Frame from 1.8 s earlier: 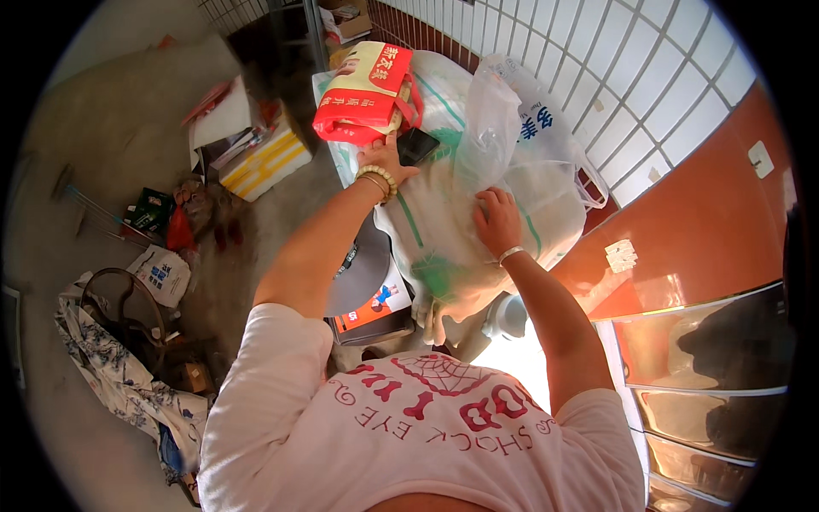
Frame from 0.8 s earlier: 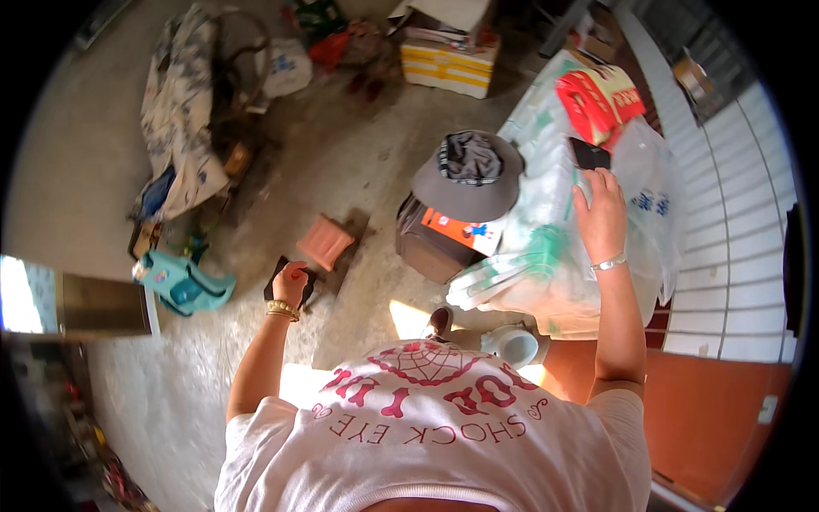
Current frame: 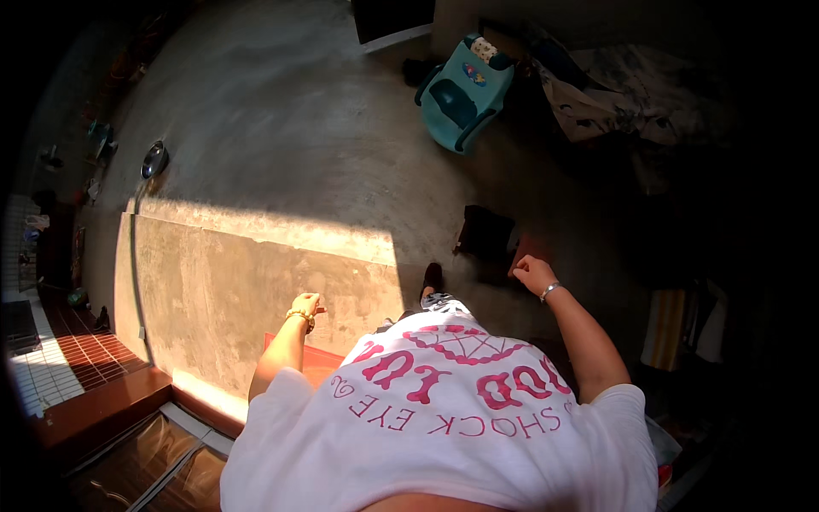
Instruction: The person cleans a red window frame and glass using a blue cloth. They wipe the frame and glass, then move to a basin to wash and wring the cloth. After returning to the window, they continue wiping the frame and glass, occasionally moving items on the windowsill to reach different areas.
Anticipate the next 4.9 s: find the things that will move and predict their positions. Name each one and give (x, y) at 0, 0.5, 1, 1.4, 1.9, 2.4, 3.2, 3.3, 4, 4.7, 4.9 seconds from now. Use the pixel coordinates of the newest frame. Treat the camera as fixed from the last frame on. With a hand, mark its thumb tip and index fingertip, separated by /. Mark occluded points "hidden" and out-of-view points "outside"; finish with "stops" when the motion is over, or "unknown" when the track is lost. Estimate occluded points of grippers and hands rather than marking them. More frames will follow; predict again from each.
left hand: (316, 294)/(316, 297) (307, 340)/(313, 343) (262, 133)/(262, 137) (253, 112)/(253, 115) (240, 83)/(239, 87) outside/(276, 1) outside outside (370, 9)/(372, 8) (380, 9)/(383, 11) (380, 8)/(382, 10)
right hand: (514, 272)/(519, 268) (480, 173)/(482, 178) (396, 75)/(404, 79) outside outside outside outside outside (379, 14)/(387, 9) (383, 1)/(384, 4) (379, 1)/(379, 5)

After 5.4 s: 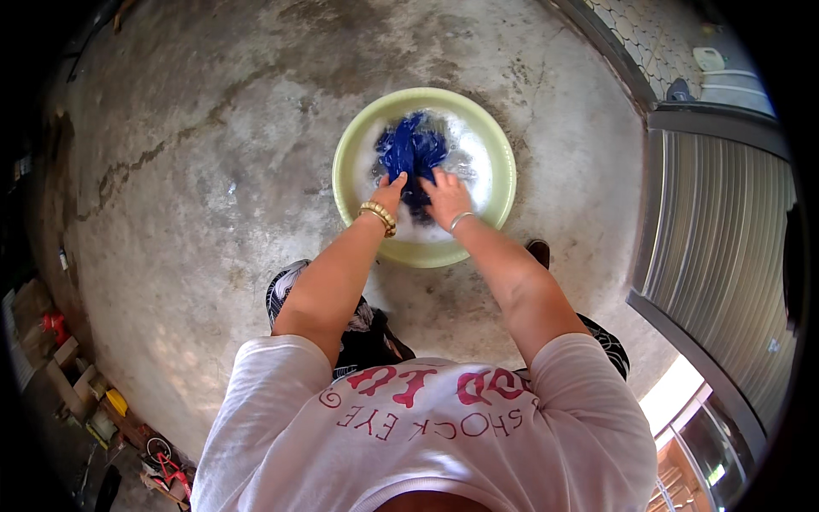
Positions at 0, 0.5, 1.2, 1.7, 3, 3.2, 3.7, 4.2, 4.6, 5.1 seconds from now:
blue cloth: (411, 154) (420, 177) (411, 163) (389, 170) (441, 179) (442, 169) (408, 167) (431, 182) (434, 164) (407, 179)
left hand: (403, 173)/(391, 172) (413, 168)/(427, 167) (394, 174)/(389, 173) (402, 163)/(412, 165) (466, 198)/(456, 173) (456, 174)/(445, 160) (404, 188)/(387, 168) (419, 167)/(423, 154) (454, 168)/(438, 147) (394, 165)/(370, 157)
right hand: (425, 203)/(425, 176) (424, 151)/(427, 162) (419, 193)/(426, 183) (398, 169)/(405, 177) (454, 156)/(430, 155) (444, 161)/(428, 161) (424, 211)/(424, 181) (435, 169)/(425, 163) (455, 143)/(431, 143) (426, 204)/(424, 169)

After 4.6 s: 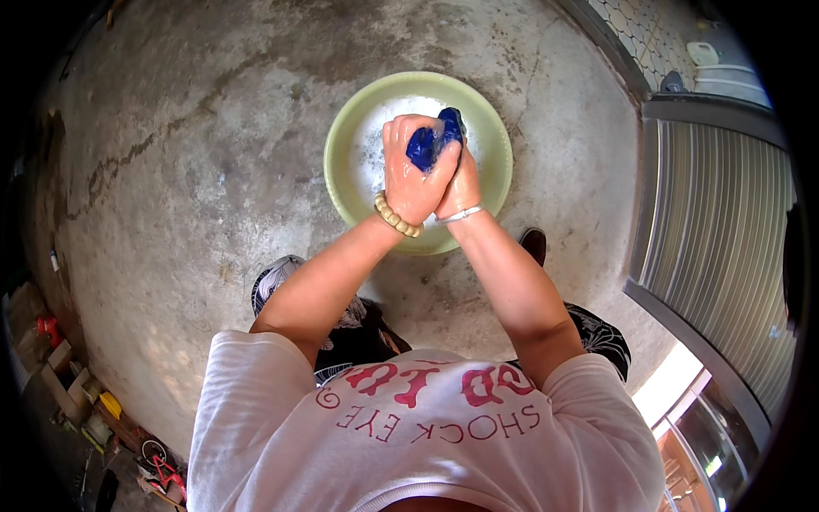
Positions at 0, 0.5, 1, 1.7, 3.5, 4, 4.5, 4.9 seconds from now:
blue cloth: (434, 140) (401, 164) (391, 174) (451, 131) (468, 135) (446, 178) (455, 149) (457, 203)
left hand: (453, 148)/(436, 127) (387, 151)/(363, 144) (389, 140)/(416, 149) (448, 140)/(450, 137) (493, 179)/(503, 155) (460, 162)/(451, 168) (491, 195)/(480, 192) (451, 142)/(460, 176)
right hand: (452, 125)/(427, 125) (421, 191)/(418, 155) (388, 191)/(402, 164) (462, 123)/(439, 130) (479, 133)/(454, 126) (445, 156)/(425, 151) (448, 151)/(430, 144) (456, 155)/(438, 161)

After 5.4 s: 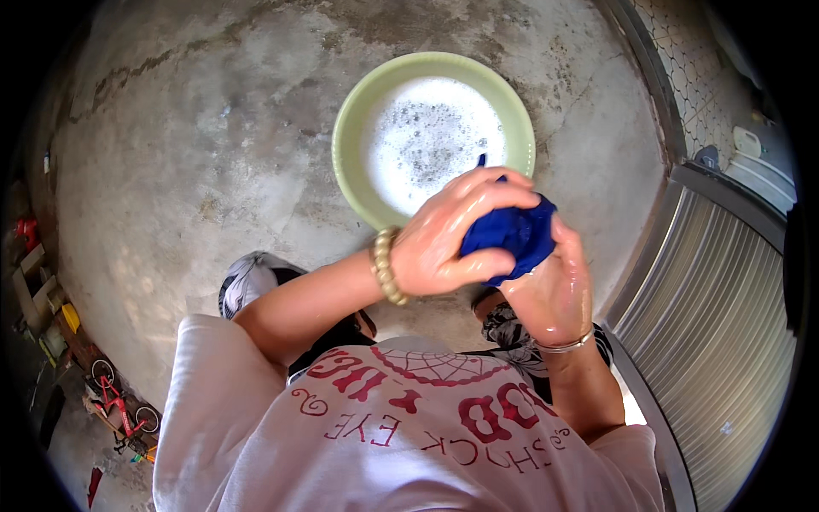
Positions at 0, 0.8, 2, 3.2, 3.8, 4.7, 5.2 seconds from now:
blue cloth: (509, 233) (519, 219) hidden hidden hidden hidden hidden
left hand: (515, 260)/(530, 201) (591, 326)/(572, 310) unknown
right hand: (551, 216)/(504, 194) (513, 208)/(496, 230) unknown

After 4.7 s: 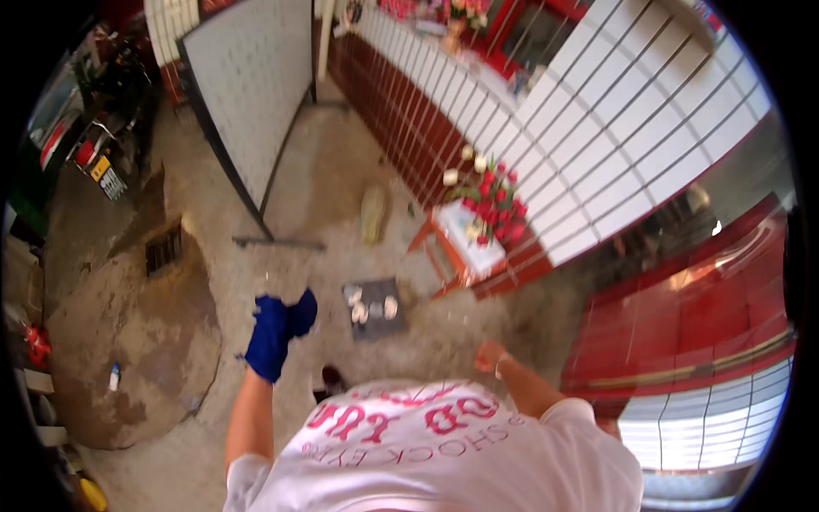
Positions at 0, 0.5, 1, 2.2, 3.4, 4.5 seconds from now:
blue cloth: (275, 333) (262, 294) (312, 198) (368, 42) (396, 41) (394, 42)
woven vase of colorful tulips: (461, 22) (461, 22) (461, 22) (467, 19) (503, 29) (526, 54)
left hand: (272, 308)/(291, 307) (272, 287)/(289, 268) (329, 191)/(329, 183) (374, 47)/(386, 46) (406, 45)/(411, 48) (404, 47)/(409, 49)
right hand: (478, 360)/(480, 360) (385, 309)/(383, 314) (340, 200)/(324, 200) (456, 44)/(477, 44) (487, 40)/(506, 46) (446, 48)/(453, 45)

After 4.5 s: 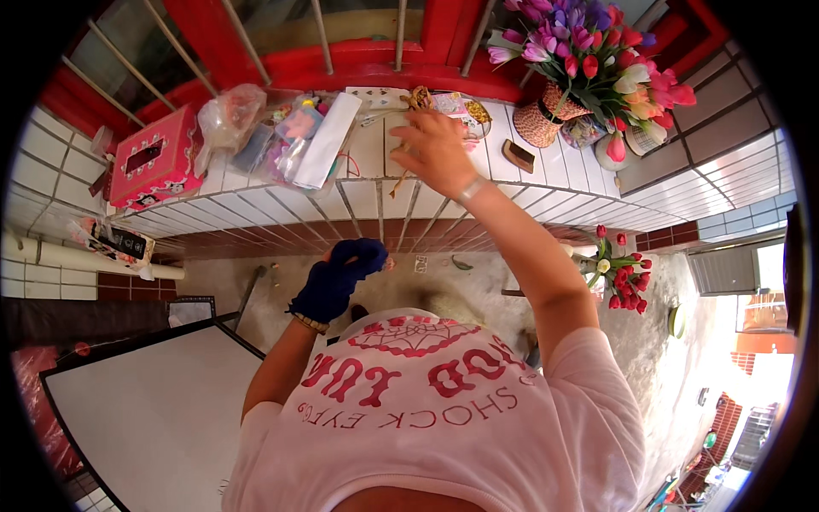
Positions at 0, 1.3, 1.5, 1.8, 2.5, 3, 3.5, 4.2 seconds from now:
blue cloth: (338, 278) (311, 289) (308, 296) (324, 264) outside hidden hidden hidden
tan rope bundle: (416, 115) (443, 124) stops
left hand: (371, 264)/(375, 250) (335, 270)/(341, 253) (332, 273)/(340, 258) (375, 250)/(357, 196) outside unknown
right hand: (402, 155)/(402, 135) (365, 135)/(368, 128) (392, 152)/(391, 143) (388, 231)/(367, 209) outside unknown

